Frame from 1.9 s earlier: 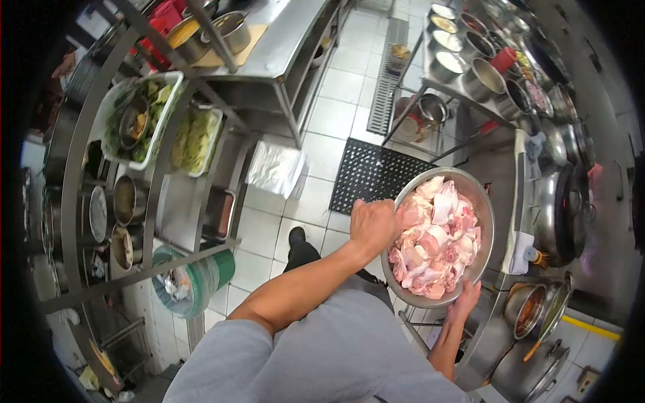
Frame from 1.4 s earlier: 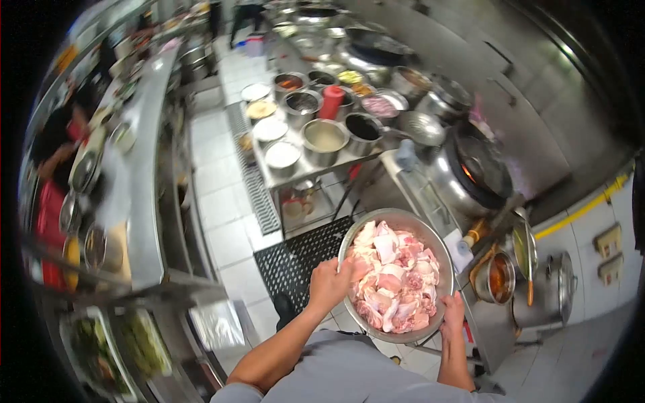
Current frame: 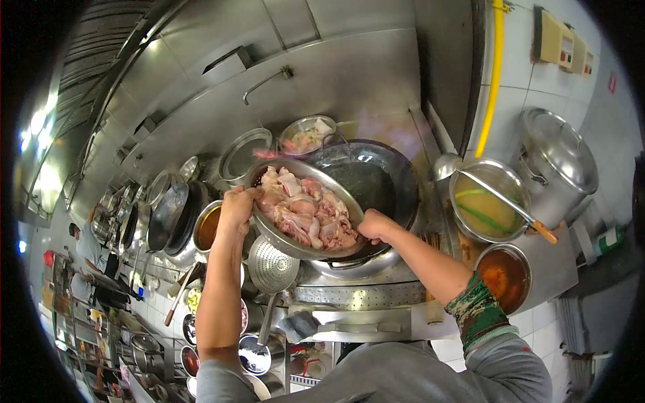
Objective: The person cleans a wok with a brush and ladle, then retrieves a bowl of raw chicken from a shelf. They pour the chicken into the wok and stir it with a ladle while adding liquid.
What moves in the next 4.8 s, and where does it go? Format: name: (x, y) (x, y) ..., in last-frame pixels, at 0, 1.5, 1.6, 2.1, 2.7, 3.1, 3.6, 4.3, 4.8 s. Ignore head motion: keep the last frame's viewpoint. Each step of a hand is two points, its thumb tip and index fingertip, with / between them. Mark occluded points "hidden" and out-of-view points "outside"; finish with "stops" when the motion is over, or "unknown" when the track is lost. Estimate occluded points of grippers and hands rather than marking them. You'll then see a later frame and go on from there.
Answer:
steel colander bowl: (307, 209) (312, 187) (314, 187) (314, 178) (313, 175) (298, 166) (278, 150) (240, 147) (284, 138)
long steel ladle with wooden handle: (492, 191) (400, 166) (391, 166) (374, 166) (400, 179) (403, 176) (404, 181) (423, 160) (474, 177)
pile of raw chicken pieces: (305, 210) (326, 199) (329, 201) (336, 201) (338, 203) (338, 200) stops
left hand: (260, 191)/(259, 192) (292, 160)/(286, 161) (293, 159)/(286, 160) (296, 154)/(292, 152) (294, 155)/(288, 152) (284, 147)/(278, 145) (253, 135)/(245, 134) (210, 184)/(214, 185) (261, 181)/(260, 178)
right hand: (362, 228)/(364, 230) (463, 209)/(449, 184) (453, 206)/(438, 181) (433, 202)/(417, 179) (453, 215)/(440, 193) (458, 211)/(444, 189) (462, 219)/(447, 197) (470, 218)/(462, 190) (508, 219)/(503, 197)

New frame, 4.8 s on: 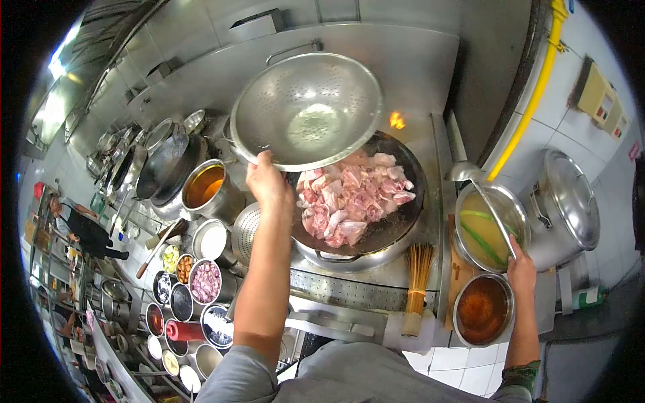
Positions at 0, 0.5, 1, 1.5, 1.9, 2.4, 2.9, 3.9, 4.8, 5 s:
steel colander bowl: (306, 112) (366, 109) (439, 137) (448, 133) (461, 123) (426, 119) (529, 122) outside hidden hidden
long steel ladle with wooden handle: (491, 207) hidden hidden hidden (411, 80) stops
large black wok: (355, 194) (355, 194) (355, 194) (355, 194) (350, 190) (350, 189) (351, 189) hidden (299, 84) (299, 84)
left hand: (268, 153)/(268, 149) (329, 145)/(335, 150) (344, 233)/(323, 211) (372, 242)/(344, 208) (358, 260)/(346, 258) (359, 257)/(347, 257) (355, 260)/(345, 255) (348, 186)/(349, 177) (299, 162)/(301, 147) (301, 192)/(300, 192)
right hand: (513, 260)/(515, 237) (460, 162)/(449, 162) (487, 176)/(484, 175) (493, 173)/(489, 172) (512, 171)/(505, 169) (472, 160)/(465, 160) (568, 221)/(560, 210) outside outside (404, 360)/(402, 362)

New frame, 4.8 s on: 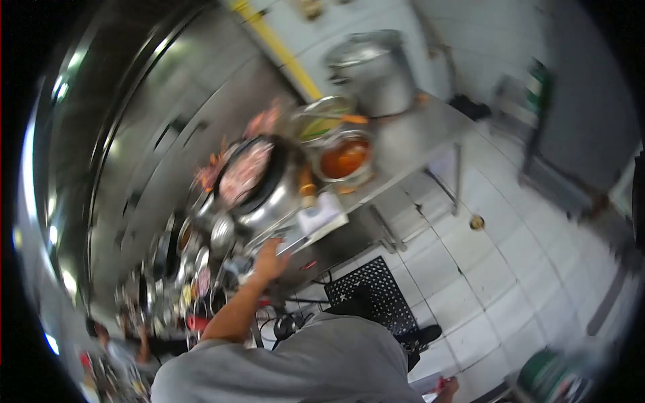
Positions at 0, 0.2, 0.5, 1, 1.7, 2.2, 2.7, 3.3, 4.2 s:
long steel ladle with wooden handle: (324, 116) (324, 116) (324, 116) (324, 116) (322, 111) (328, 110) (284, 124) (265, 144) (261, 155)
left hand: (289, 254)/(283, 243) (303, 268)/(302, 266) (304, 260)/(311, 265) (299, 257)/(306, 252) (298, 257)/(305, 251) (292, 254)/(299, 247) (292, 251)/(299, 246) (293, 252)/(300, 249) (301, 264)/(308, 264)
right hand: (453, 377)/(451, 376) (449, 327)/(449, 329) (403, 270)/(407, 272) (280, 184)/(283, 185) (308, 112)/(310, 109) (320, 113)/(322, 110) (258, 134)/(258, 126) (237, 153)/(241, 149) (234, 153)/(236, 151)

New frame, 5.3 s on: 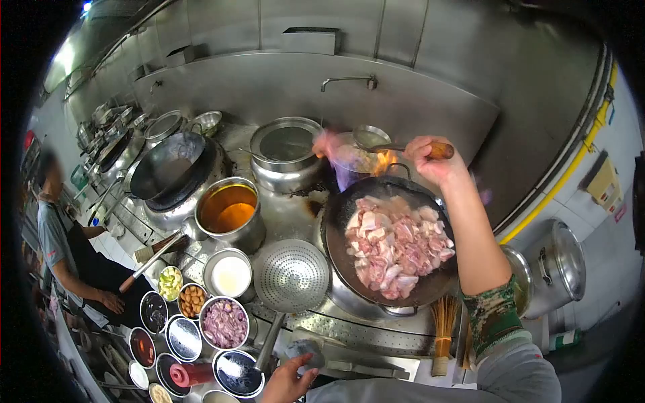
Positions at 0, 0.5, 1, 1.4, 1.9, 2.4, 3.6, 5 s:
long steel ladle with wooden handle: (397, 147) (388, 154) (448, 237) (452, 247) (475, 240) (433, 169) (446, 244) (395, 150)
left hand: (317, 371)/(309, 356) (307, 368)/(303, 355) (376, 368)/(370, 350) (395, 379)/(389, 362) (389, 375)/(384, 357) (357, 368)/(351, 351) (378, 375)/(374, 357) (342, 366)/(337, 351)
right hand: (424, 140)/(425, 141) (399, 184)/(402, 170) (464, 284)/(461, 264) (465, 279)/(462, 270) (497, 243)/(497, 250) (463, 166)/(460, 168) (461, 288)/(458, 272) (403, 151)/(406, 152)

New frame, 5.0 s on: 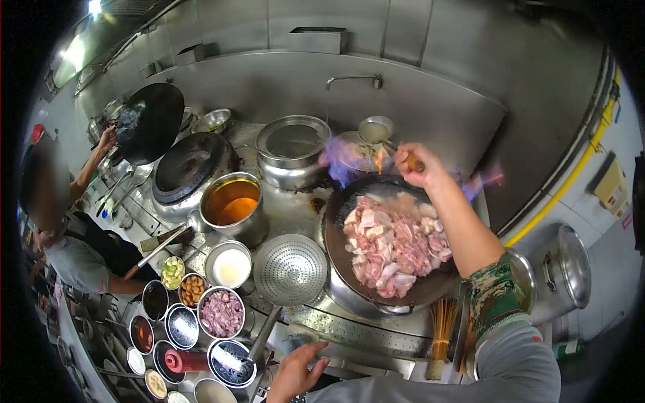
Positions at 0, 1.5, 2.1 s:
long steel ladle with wooden handle: (393, 146) (496, 285) (450, 299)
left hand: (329, 361)/(325, 345) (412, 317)/(407, 313) (413, 323)/(406, 315)
right hand: (401, 148)/(404, 148) (536, 342)/(534, 320) (473, 358)/(476, 334)

